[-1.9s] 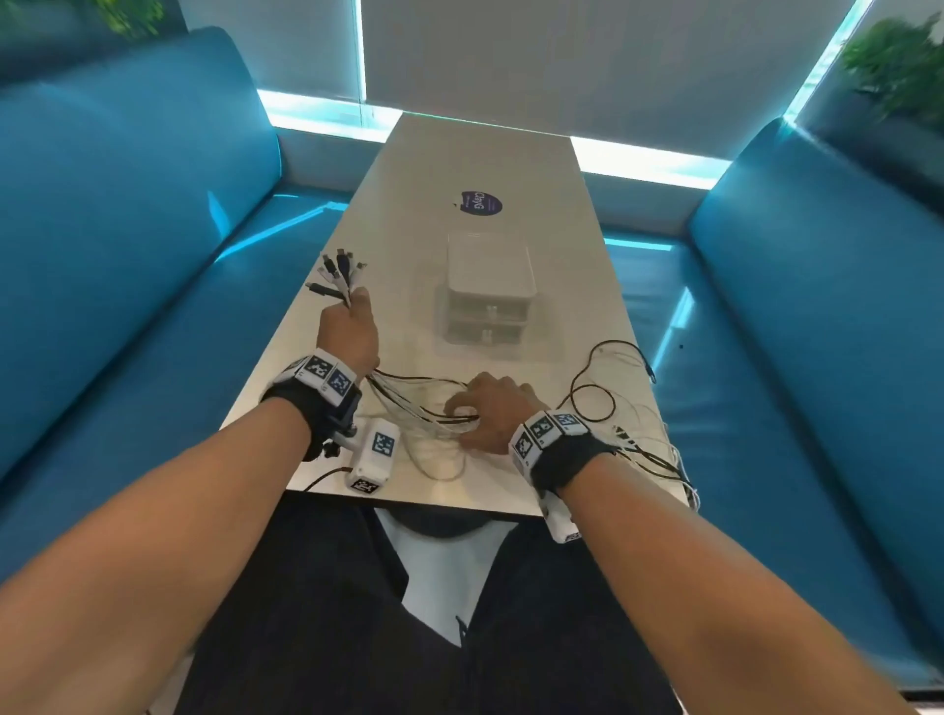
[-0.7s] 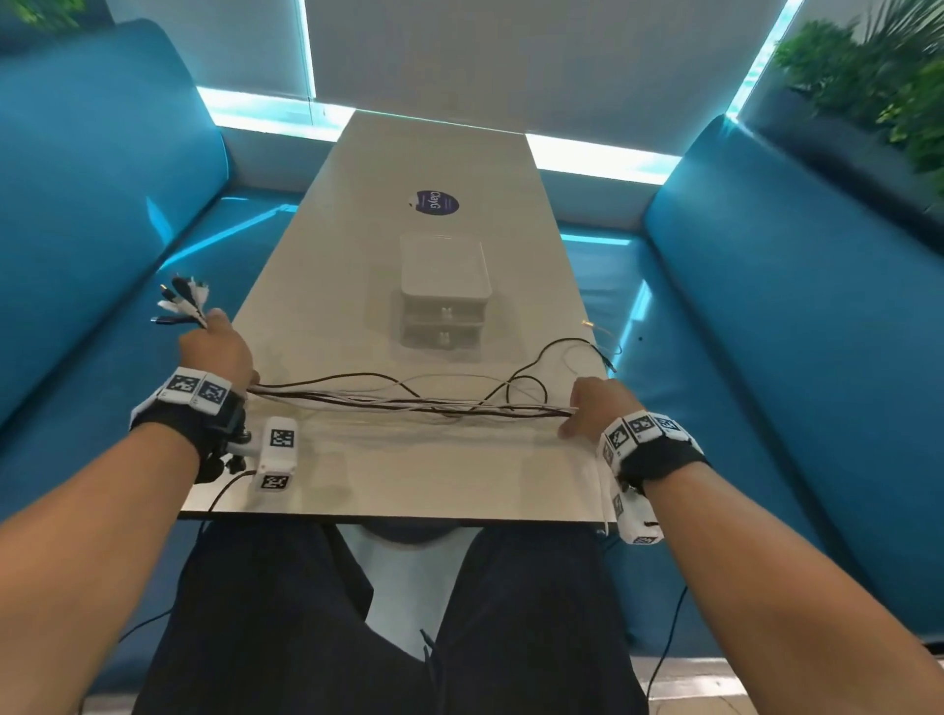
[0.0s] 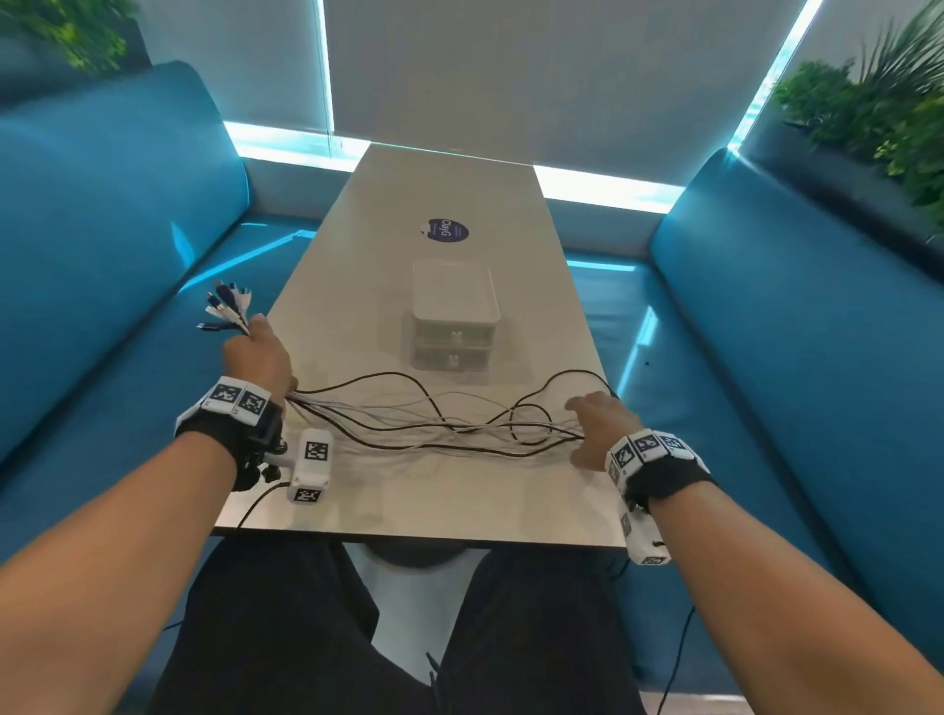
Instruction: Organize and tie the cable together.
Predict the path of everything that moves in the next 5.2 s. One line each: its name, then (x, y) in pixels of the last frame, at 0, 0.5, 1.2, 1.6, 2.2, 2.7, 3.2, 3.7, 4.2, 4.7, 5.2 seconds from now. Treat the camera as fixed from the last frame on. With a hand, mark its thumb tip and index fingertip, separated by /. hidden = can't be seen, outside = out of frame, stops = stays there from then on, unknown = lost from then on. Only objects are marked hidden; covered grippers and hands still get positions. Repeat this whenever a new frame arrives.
bundle of black and white cables: (420, 431) (409, 420) (402, 391) (390, 334) (436, 355) (421, 393) (390, 366) (376, 363) (395, 387) (429, 392) (442, 370)
left hand: (256, 314)/(269, 342) (254, 303)/(270, 328) (348, 263)/(361, 301) (332, 224)/(352, 270) (202, 200)/(225, 222) (250, 193)/(271, 225) (349, 206)/(364, 251) (306, 266)/(314, 290) (387, 339)/(377, 373) (424, 407)/(407, 404) (449, 376)/(420, 397)
right hand: (576, 454)/(570, 407) (533, 449)/(588, 450) (424, 399)/(451, 342) (382, 353)/(397, 368) (661, 441)/(661, 450) (605, 448)/(631, 423) (404, 377)/(428, 300) (407, 391)/(433, 410) (432, 375)/(456, 391) (449, 386)/(456, 397) (464, 386)/(465, 387)

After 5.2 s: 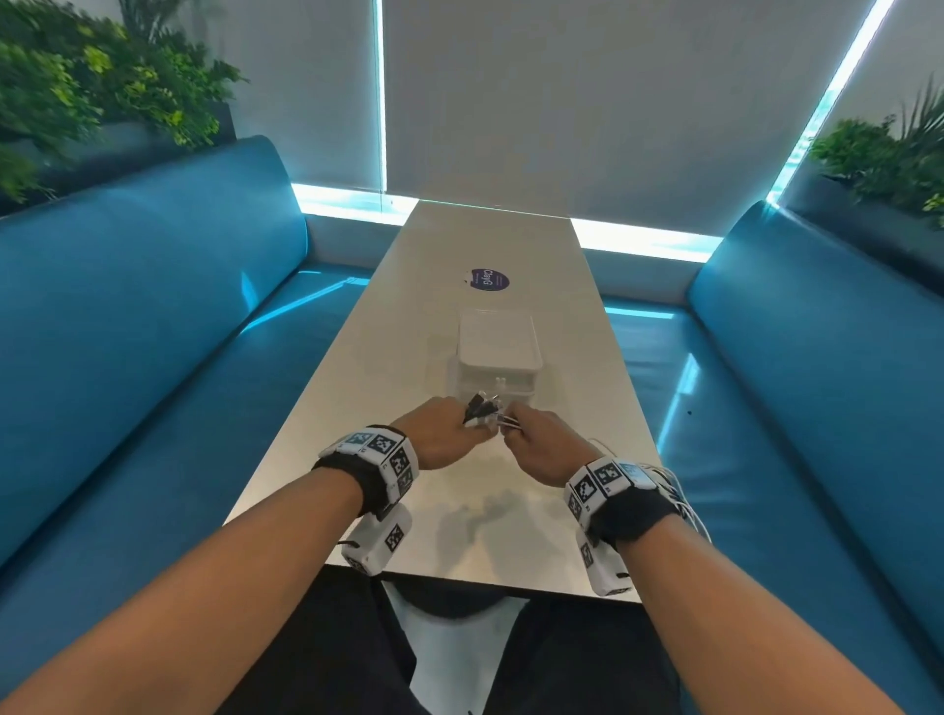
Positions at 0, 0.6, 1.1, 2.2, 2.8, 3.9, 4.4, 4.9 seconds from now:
bundle of black and white cables: (488, 414) (468, 398) (461, 396) (499, 430) (470, 376) (481, 387) (440, 368) (445, 372)
left hand: (496, 421)/(467, 440) (497, 394)/(470, 433) (475, 364)/(494, 400) (518, 460)/(493, 456) (469, 378)/(459, 395) (502, 367)/(499, 390) (445, 315)/(446, 348) (455, 310)/(455, 336)
right hand: (509, 431)/(510, 432) (489, 448)/(497, 451) (474, 436)/(476, 426) (504, 438)/(501, 440) (542, 438)/(562, 450) (485, 449)/(478, 400) (519, 452)/(530, 456) (532, 484)/(581, 420)

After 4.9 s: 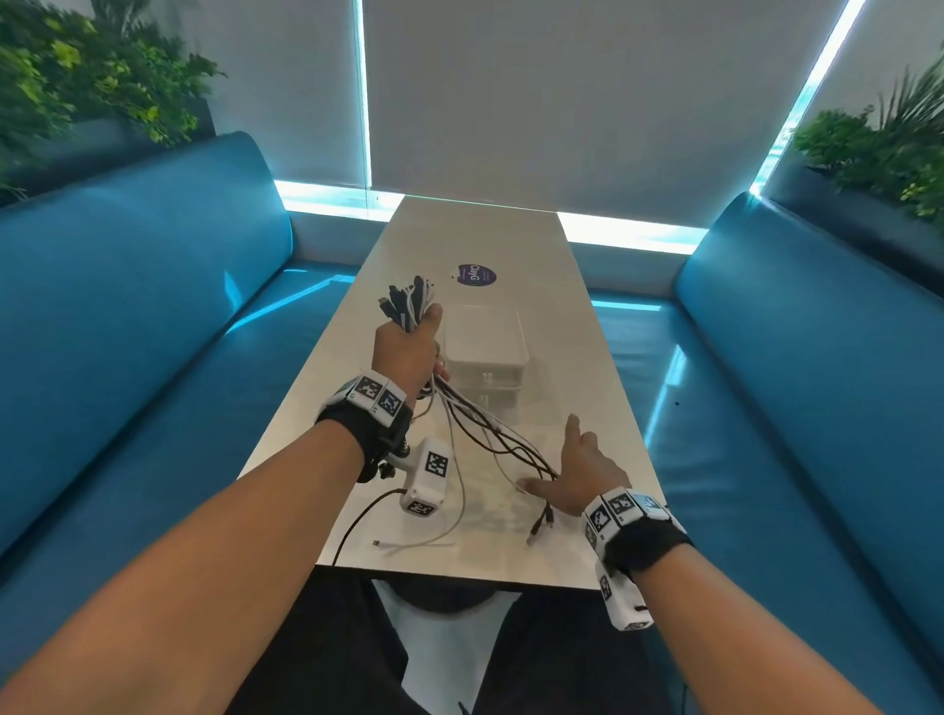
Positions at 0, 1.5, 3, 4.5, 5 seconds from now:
bundle of black and white cables: (429, 369) (489, 392) (496, 406) (477, 403) (482, 404)
left hand: (438, 306)/(438, 332) (518, 412)/(502, 398) (493, 431)/(500, 431) (510, 403)/(501, 417) (527, 411)/(507, 412)
right hand: (519, 478)/(568, 414) (471, 460)/(484, 456) (488, 477)/(492, 449) (504, 434)/(497, 436) (505, 449)/(493, 439)

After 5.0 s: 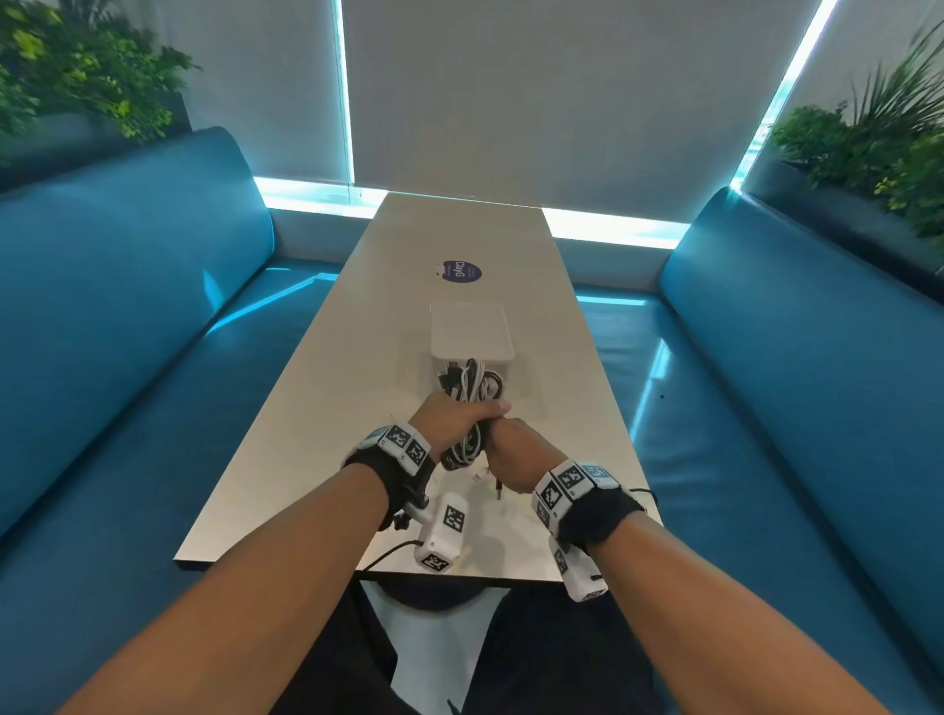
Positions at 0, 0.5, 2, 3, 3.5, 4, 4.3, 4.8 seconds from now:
bundle of black and white cables: (468, 401) (434, 364) (480, 411) (477, 415) (461, 398) (472, 390) (471, 398) (447, 382)
left hand: (513, 407)/(493, 409) (455, 362)/(462, 387) (474, 441)/(469, 437) (477, 451)/(471, 441) (487, 418)/(480, 414) (485, 422)/(483, 413) (484, 430)/(481, 428) (460, 406)/(460, 404)
right hand: (491, 446)/(480, 436) (476, 429)/(470, 441) (487, 461)/(491, 459) (483, 448)/(487, 461) (488, 424)/(490, 444) (479, 431)/(478, 452) (488, 440)/(479, 459) (473, 448)/(496, 468)

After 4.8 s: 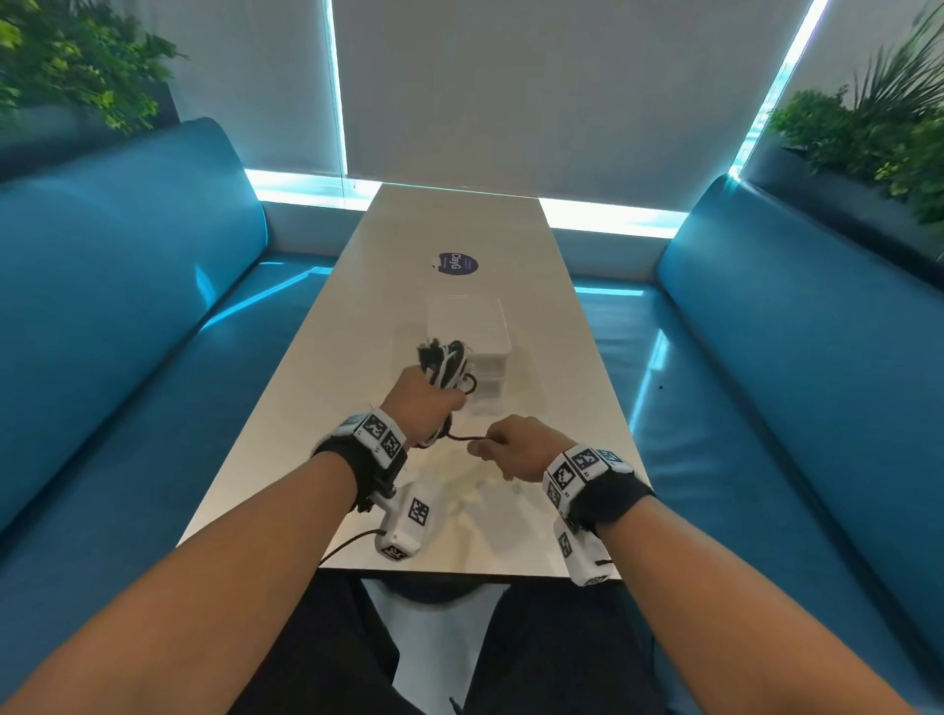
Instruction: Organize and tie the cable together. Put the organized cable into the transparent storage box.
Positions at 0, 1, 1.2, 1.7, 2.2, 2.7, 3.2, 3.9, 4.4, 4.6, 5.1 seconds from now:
bundle of black and white cables: (444, 377) (478, 431) (477, 446) (494, 461) (483, 430) (462, 414) (472, 422) (480, 441) (470, 420) (474, 396) (471, 366)
clear plastic drawer: (481, 388) (481, 388) (481, 388) (481, 388) (481, 388) (481, 388) (481, 388) (481, 388) (481, 388) (481, 388) (461, 399)
left hand: (457, 401)/(457, 399) (480, 469)/(479, 450) (462, 461)/(463, 443) (473, 437)/(494, 421) (461, 426)/(469, 414) (445, 441)/(445, 438) (456, 427)/(453, 416) (453, 417)/(454, 408) (453, 417)/(463, 401) (471, 414)/(469, 377) (440, 413)/(429, 422)
right hand: (471, 444)/(494, 463) (491, 462)/(479, 436) (465, 469)/(468, 460) (457, 459)/(449, 443) (475, 466)/(477, 457) (464, 437)/(461, 415) (448, 455)/(470, 424) (460, 460)/(470, 438) (475, 422)/(471, 415) (489, 403)/(489, 390) (487, 382)/(474, 351)

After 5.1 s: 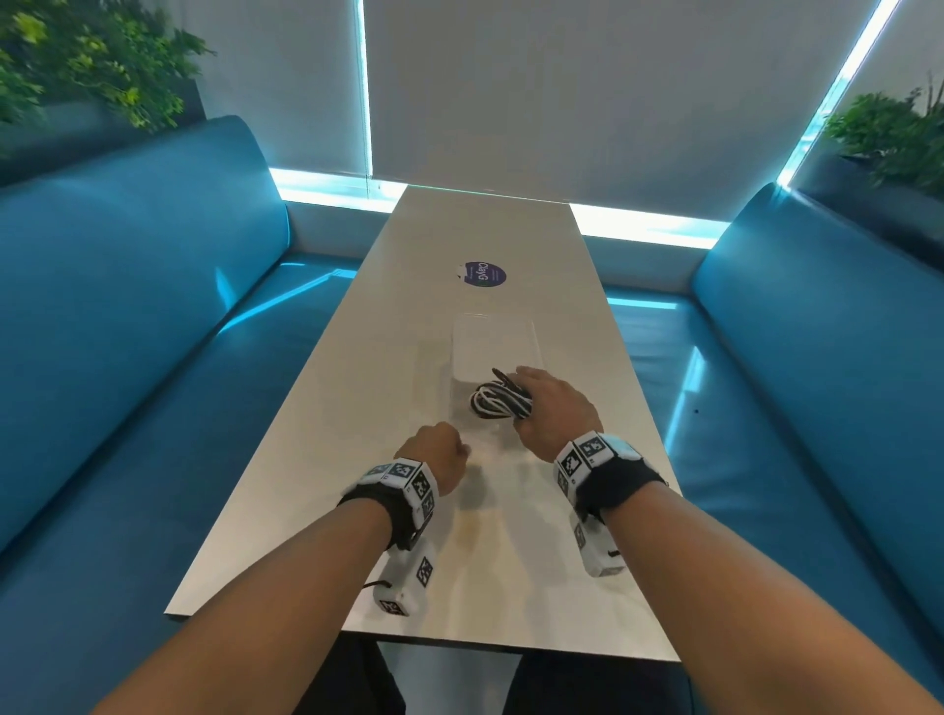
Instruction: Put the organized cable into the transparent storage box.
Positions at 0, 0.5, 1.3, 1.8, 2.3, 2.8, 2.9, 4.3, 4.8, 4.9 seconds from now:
bundle of black and white cables: (501, 398) (499, 405) (496, 412) (495, 410) (495, 413) (475, 473) (478, 467) (479, 461) (471, 461) (466, 464)
transparent storage box with white top: (494, 360) (494, 360) (494, 360) (494, 360) (494, 360) (494, 394) stops
clear plastic drawer: (488, 432) (498, 464) (498, 513) (498, 527) (473, 547) stops
left hand: (465, 448)/(452, 457) (493, 455)/(472, 483) (483, 480)/(472, 500) (469, 507)/(443, 495) (452, 462)/(472, 392) (450, 452)/(475, 400) (470, 457)/(475, 400) (458, 450)/(470, 401) (474, 467)/(471, 397) (472, 462)/(471, 397)
right hand: (520, 417)/(505, 381) (512, 428)/(511, 407) (513, 436)/(512, 412) (515, 433)/(515, 411) (506, 442)/(509, 419) (499, 477)/(504, 469) (494, 468)/(500, 457) (469, 472)/(513, 455) (487, 475)/(493, 477) (485, 469)/(489, 472)

